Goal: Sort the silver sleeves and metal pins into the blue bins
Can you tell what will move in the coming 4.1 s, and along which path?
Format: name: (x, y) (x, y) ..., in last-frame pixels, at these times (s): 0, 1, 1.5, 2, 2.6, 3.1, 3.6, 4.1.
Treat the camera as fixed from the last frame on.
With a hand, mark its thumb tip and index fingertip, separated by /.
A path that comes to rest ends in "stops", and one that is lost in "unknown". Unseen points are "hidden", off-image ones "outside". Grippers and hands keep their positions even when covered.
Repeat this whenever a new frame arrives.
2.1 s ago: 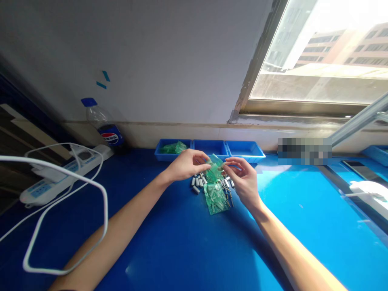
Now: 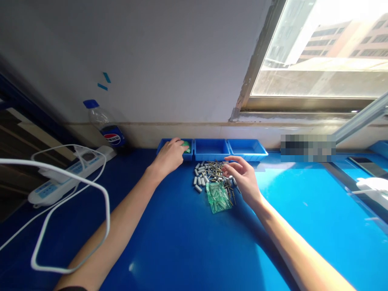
green plastic bag: (217, 193) (221, 176) (192, 146) (184, 148) (180, 147) (180, 147) hidden hidden
green plastic bag: (221, 203) (221, 203) (221, 203) (221, 203) (216, 190) (218, 172) (181, 147) (182, 145)
left hand: (177, 153)/(188, 150) (216, 170)/(215, 173) (189, 147)/(190, 149) (186, 151)/(188, 144) (215, 174)/(212, 179) (216, 170)/(213, 172) (174, 144)/(177, 144) (176, 147)/(174, 151)
right hand: (223, 165)/(224, 161) (223, 169)/(222, 167) (223, 165)/(223, 160) (215, 179)/(218, 175) (212, 194)/(224, 189) (223, 169)/(222, 169) (225, 162)/(226, 164) (225, 162)/(226, 165)

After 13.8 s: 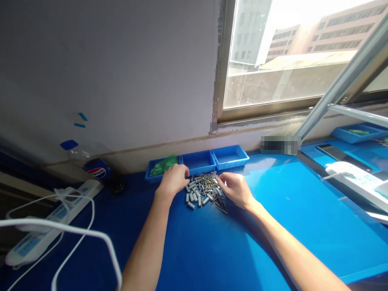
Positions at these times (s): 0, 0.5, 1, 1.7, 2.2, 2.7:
silver sleeve: hidden hidden (199, 175) (209, 172) (201, 162) (201, 162)
left hand: (186, 180)/(189, 179) (182, 182)/(187, 182) (197, 180)/(190, 177) (194, 184)/(194, 183) (181, 194)/(187, 193) (196, 175)/(193, 172)
right hand: (217, 178)/(220, 187) (218, 180)/(220, 188) (217, 179)/(217, 182) (208, 169)/(210, 170) (206, 166)/(205, 165) (205, 168)/(204, 169)

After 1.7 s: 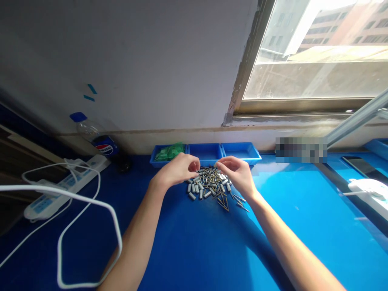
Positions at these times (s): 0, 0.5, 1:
silver sleeve: (216, 167) (208, 154) (208, 154)
left hand: (198, 176)/(198, 174) (183, 183)/(189, 183) (201, 167)/(199, 164)
right hand: (215, 163)/(216, 165) (213, 159)/(212, 159) (212, 162)/(210, 162)

